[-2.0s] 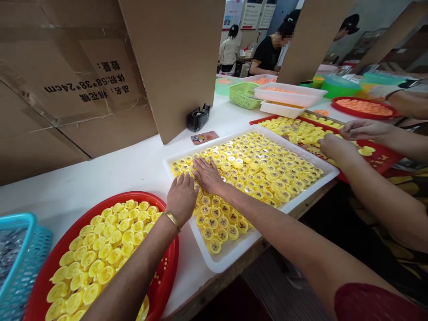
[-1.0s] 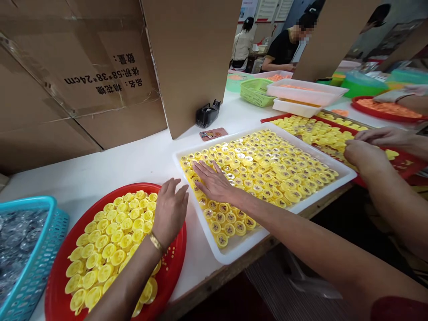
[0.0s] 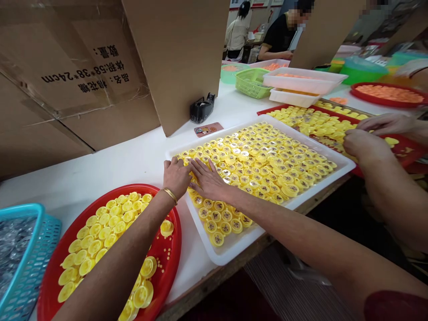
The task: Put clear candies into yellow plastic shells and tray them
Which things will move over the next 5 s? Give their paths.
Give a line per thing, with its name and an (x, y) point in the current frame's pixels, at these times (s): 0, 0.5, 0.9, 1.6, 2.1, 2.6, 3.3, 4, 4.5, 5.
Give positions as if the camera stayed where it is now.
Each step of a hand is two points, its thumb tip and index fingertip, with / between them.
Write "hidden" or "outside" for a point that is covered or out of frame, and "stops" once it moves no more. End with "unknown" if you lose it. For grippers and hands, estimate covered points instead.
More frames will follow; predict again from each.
left hand: (190, 174)/(191, 171) (192, 184)/(193, 183) (182, 202)/(186, 200) (175, 183)/(179, 182) (185, 166)/(187, 168) (189, 160)/(189, 163) (188, 160)/(183, 160) (185, 166)/(184, 170) (181, 183)/(182, 186) (154, 209)/(157, 211)
right hand: (188, 184)/(188, 164) (189, 184)/(188, 164) (188, 182)/(187, 164) (185, 177)/(185, 162) (187, 176)/(187, 162) (187, 177)/(188, 163) (186, 176)/(189, 161) (191, 171)/(193, 156) (223, 168)/(228, 157) (220, 166)/(224, 155)

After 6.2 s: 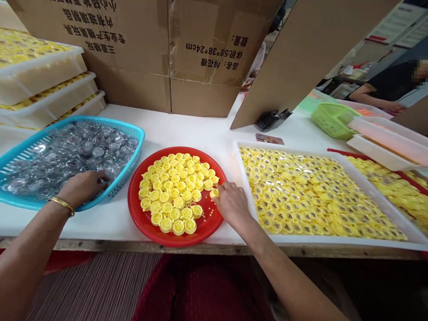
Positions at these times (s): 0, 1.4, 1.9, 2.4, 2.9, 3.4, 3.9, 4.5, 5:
yellow plastic shell: (215, 193) (201, 194) (206, 196) (206, 196) (206, 196) (206, 194) (207, 192) (207, 190) (208, 197)
clear round plastic piece: (102, 180) (155, 184) (199, 193) (204, 195) (206, 195) (205, 193) (207, 191) (207, 189) (209, 197)
left hand: (108, 182)/(109, 182) (160, 185)/(162, 180) (204, 201)/(207, 190) (207, 199)/(205, 192) (206, 200)/(208, 191) (206, 197)/(206, 190) (206, 196)/(207, 187) (209, 194)/(205, 186) (211, 198)/(207, 199)
right hand: (216, 196)/(217, 191) (202, 198)/(201, 189) (205, 201)/(205, 188) (204, 201)/(203, 191) (205, 201)/(204, 189) (206, 199)/(204, 189) (208, 197)/(205, 187) (212, 192)/(209, 188) (212, 197)/(210, 189)

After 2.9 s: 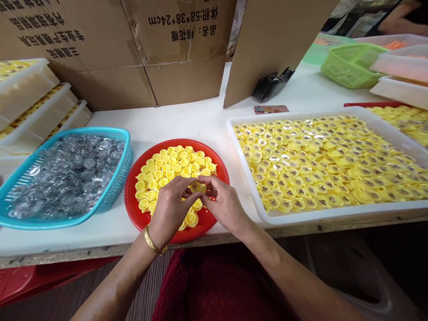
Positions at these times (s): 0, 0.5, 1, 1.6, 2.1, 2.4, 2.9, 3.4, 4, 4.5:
yellow plastic shell: (200, 187) (199, 185) (199, 183) (199, 180) (203, 188) (217, 187) (289, 148) (281, 150) hidden hidden
clear round plastic piece: (199, 186) (198, 184) (199, 182) (199, 180) (203, 187) (217, 187) (289, 148) (281, 150) hidden hidden
left hand: (200, 192)/(201, 182) (200, 189)/(199, 181) (199, 187)/(199, 177) (201, 185)/(197, 177) (204, 189)/(202, 191) (221, 189)/(215, 190) (201, 189)/(199, 182) (201, 198)/(200, 192) (118, 166)/(126, 163) (109, 178)/(113, 179)
right hand: (201, 193)/(197, 180) (201, 190)/(197, 180) (202, 188)/(197, 178) (203, 182)/(201, 178) (206, 187)/(203, 179) (220, 184)/(215, 176) (295, 137)/(296, 138) (286, 140)/(287, 140) (234, 149)/(232, 150) (201, 164)/(199, 166)

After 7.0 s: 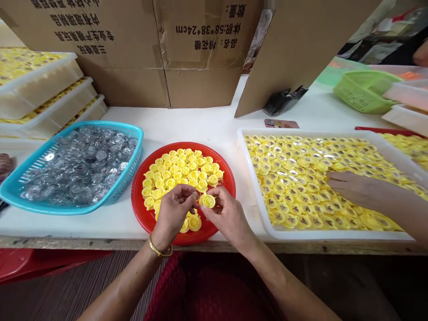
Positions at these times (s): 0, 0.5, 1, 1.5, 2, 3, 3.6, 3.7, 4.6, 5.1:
yellow plastic shell: (208, 201) (206, 194) (208, 191) (208, 189) (207, 188) (205, 187) (206, 189) (206, 188) (208, 190) (210, 192)
clear round plastic piece: (196, 193) (196, 188) (207, 188) (208, 188) (207, 187) (205, 187) (206, 188) (206, 187) (207, 189) (210, 191)
left hand: (198, 195)/(194, 192) (196, 188)/(197, 187) (205, 198)/(209, 195) (206, 198)/(209, 190) (206, 198)/(206, 187) (207, 192)/(206, 190) (206, 187)/(207, 186) (208, 189)/(207, 185) (206, 194)/(206, 187) (211, 193)/(208, 184)
right hand: (202, 205)/(206, 198) (202, 200)/(207, 191) (205, 197)/(211, 188) (206, 193)/(210, 183) (205, 187)/(205, 181) (209, 187)/(207, 182) (214, 180)/(205, 182) (207, 186)/(204, 181) (209, 183)/(206, 188) (218, 180)/(205, 179)

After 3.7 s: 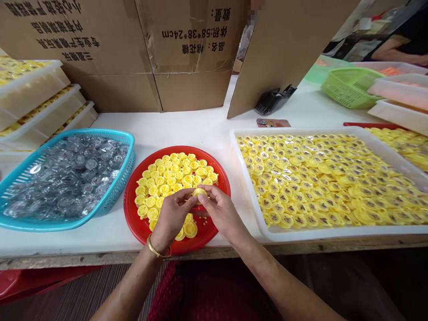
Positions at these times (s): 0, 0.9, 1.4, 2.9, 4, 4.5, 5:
yellow plastic shell: (200, 193) (202, 195) (204, 197) (207, 202) (297, 164) hidden hidden
clear round plastic piece: (200, 193) (201, 194) (204, 196) (207, 202) (297, 164) hidden hidden
left hand: (202, 195)/(202, 190) (201, 200)/(201, 192) (205, 199)/(202, 189) (209, 208)/(207, 198) (205, 210)/(198, 203) (205, 210)/(198, 205) (185, 200)/(185, 196)
right hand: (200, 192)/(197, 186) (202, 189)/(200, 193) (211, 185)/(199, 184) (209, 206)/(204, 191) (304, 157)/(302, 158) unknown

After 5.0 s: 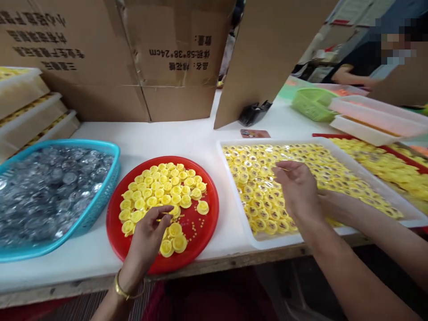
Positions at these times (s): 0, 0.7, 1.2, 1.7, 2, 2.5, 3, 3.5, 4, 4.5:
yellow plastic shell: hidden (186, 203) (186, 205) (188, 210) (188, 210) (188, 210) (188, 210) (191, 211) (187, 221) (188, 219)
clear round plastic piece: hidden (65, 208) (75, 203) (72, 208) (75, 209) (74, 209) (73, 207) (62, 206) (179, 225) (185, 222)
left hand: (173, 213)/(174, 209) (68, 206)/(75, 202) (79, 206)/(81, 197) (74, 208)/(77, 205) (76, 209)/(79, 204) (74, 209)/(78, 205) (74, 208)/(78, 203) (66, 205)/(68, 196) (176, 220)/(181, 216) (185, 222)/(184, 214)
right hand: (258, 173)/(259, 169) (187, 207)/(187, 201) (191, 214)/(187, 201) (190, 214)/(187, 205) (194, 234)/(190, 230) (197, 229)/(191, 234) (192, 205)/(186, 206) (190, 215)/(188, 210) (179, 232)/(177, 215) (186, 223)/(183, 214)

